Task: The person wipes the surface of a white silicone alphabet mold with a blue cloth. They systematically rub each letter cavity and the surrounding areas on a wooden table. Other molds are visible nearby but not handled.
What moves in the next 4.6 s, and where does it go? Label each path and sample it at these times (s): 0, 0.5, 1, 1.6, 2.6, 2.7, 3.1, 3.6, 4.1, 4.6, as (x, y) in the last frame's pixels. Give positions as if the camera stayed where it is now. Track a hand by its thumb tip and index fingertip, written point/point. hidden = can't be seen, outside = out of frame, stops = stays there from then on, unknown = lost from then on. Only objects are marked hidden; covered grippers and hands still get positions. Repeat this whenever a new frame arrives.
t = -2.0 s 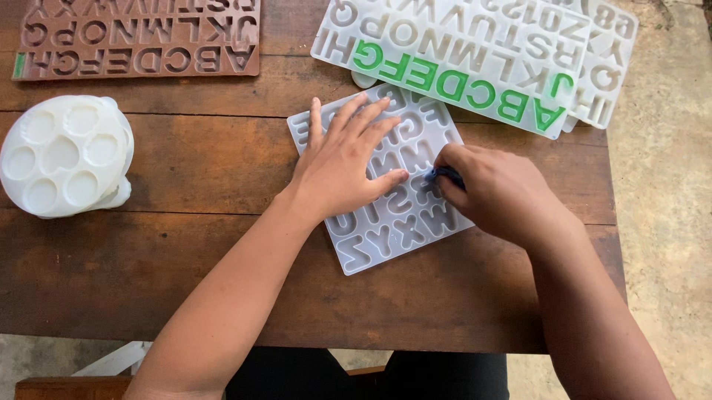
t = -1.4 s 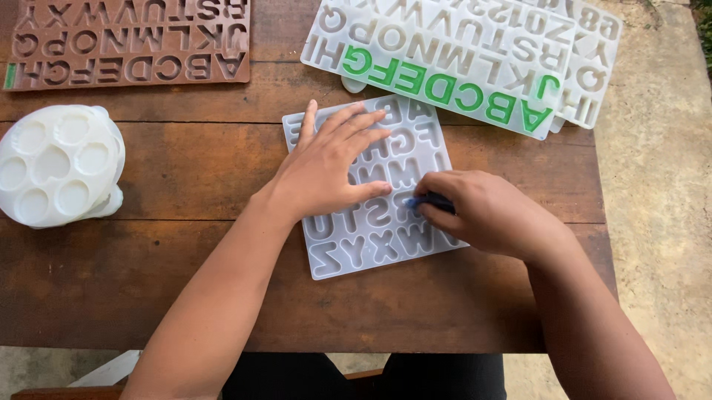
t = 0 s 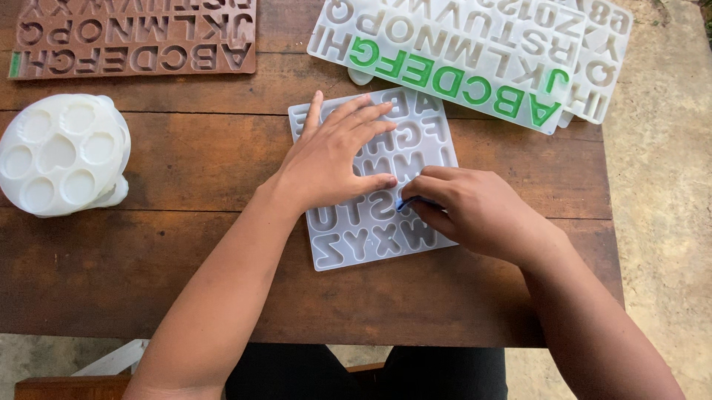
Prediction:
small blue cloth: (411, 203) (434, 195) (412, 206) (446, 188) (441, 184) (439, 186) (435, 203) (450, 200) (456, 200) (453, 185)
left hand: (397, 181)/(397, 124) (396, 183)/(396, 123) (396, 183)/(397, 126) (395, 183)/(395, 126) (416, 201)/(425, 165) (416, 201)/(425, 165) (410, 202)/(424, 169) stops
right hand: (414, 209)/(407, 200) (426, 204)/(433, 201) (410, 214)/(410, 206) (436, 198)/(435, 187) (438, 190)/(447, 186) (437, 192)/(438, 186) (433, 206)/(431, 203) (439, 209)/(439, 202) (450, 210)/(466, 206) (449, 190)/(453, 186)

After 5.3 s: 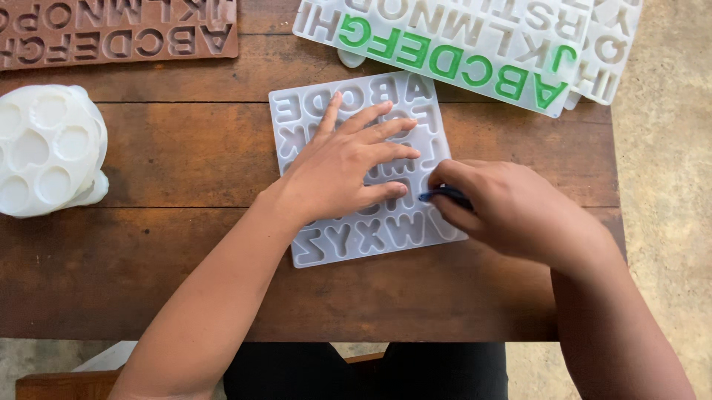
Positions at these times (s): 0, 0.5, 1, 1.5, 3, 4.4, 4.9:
square white silicone alphabet mold: (367, 168) (361, 157) (360, 153) stops
small blue cloth: (446, 194) (371, 218) (323, 235) (321, 237) (350, 226) (362, 246) (346, 249)
left hand: (408, 192)/(418, 158) (348, 122)/(346, 90) (354, 141)/(344, 86) (310, 204)/(302, 104) (324, 243)/(311, 115) (321, 241)/(308, 114) (330, 247)/(312, 112)
right hand: (438, 206)/(440, 195) (373, 230)/(371, 218) (332, 237)/(328, 233) (328, 241)/(333, 234) (348, 235)/(348, 225) (359, 258)/(369, 250) (354, 260)/(369, 248)

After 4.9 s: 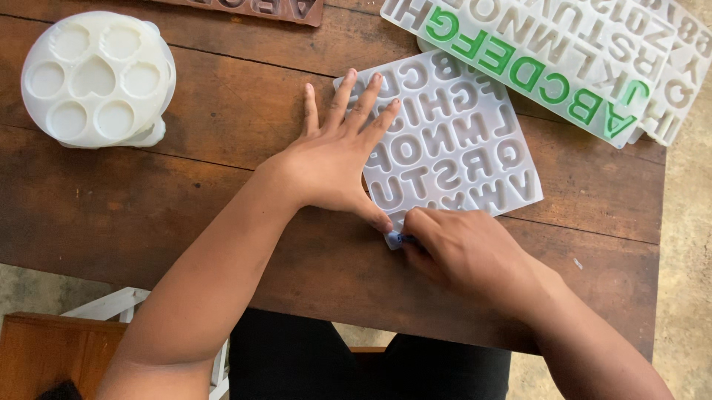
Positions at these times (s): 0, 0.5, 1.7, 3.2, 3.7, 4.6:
small blue cloth: (402, 239) (424, 237) (460, 200) (434, 214) (447, 210) (480, 192)
left hand: (393, 234)/(399, 97) (394, 234)/(401, 97) (421, 198)/(423, 87) (419, 199)/(426, 107) (420, 198)/(427, 106) (412, 193)/(430, 111)
right hand: (408, 251)/(426, 243) (426, 248)/(435, 240) (455, 213)/(458, 195) (433, 222)/(452, 222) (442, 217)/(463, 215) (471, 204)/(480, 188)

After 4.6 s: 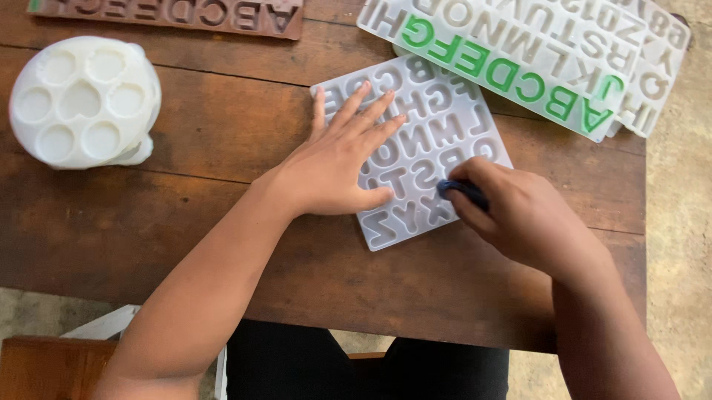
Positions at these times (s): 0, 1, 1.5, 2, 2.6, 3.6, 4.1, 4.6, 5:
square white silicone alphabet mold: (415, 148) (417, 148) (417, 147) (418, 148) (420, 150) (421, 150) (430, 153) (422, 151) (412, 149)
small blue cloth: (459, 190) (450, 202) (444, 224) (440, 197) (428, 199) (465, 211) (471, 190) (471, 189) (441, 191)
left hand: (392, 194)/(406, 114) (420, 190)/(424, 126) (420, 189)/(424, 126) (419, 190)/(424, 126) (419, 190)/(424, 126) (416, 191)/(427, 127) (443, 207)/(451, 174) (449, 156)/(451, 110) (447, 155)/(447, 110)
right hand: (451, 202)/(459, 186) (444, 212)/(459, 205) (438, 233)/(448, 226) (437, 209)/(455, 199) (431, 210)/(447, 205) (456, 227)/(474, 219) (469, 202)/(475, 192) (469, 199)/(473, 184) (446, 201)/(455, 192)

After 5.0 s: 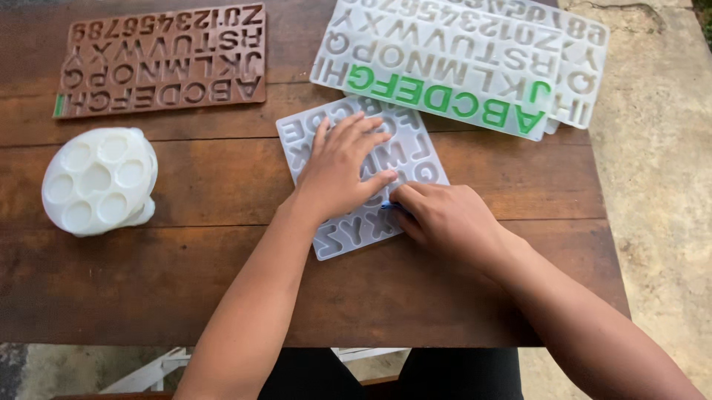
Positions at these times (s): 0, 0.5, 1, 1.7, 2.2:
small blue cloth: (394, 207) (413, 223) (407, 220) (408, 222) (406, 208)
left hand: (395, 175)/(389, 137) (390, 174)/(386, 140) (390, 174)/(386, 141) (390, 220)/(381, 138) (392, 220)/(377, 135)
right hand: (400, 215)/(406, 206) (408, 231)/(408, 220) (407, 228)/(405, 220) (405, 232)/(406, 217) (407, 216)/(414, 206)

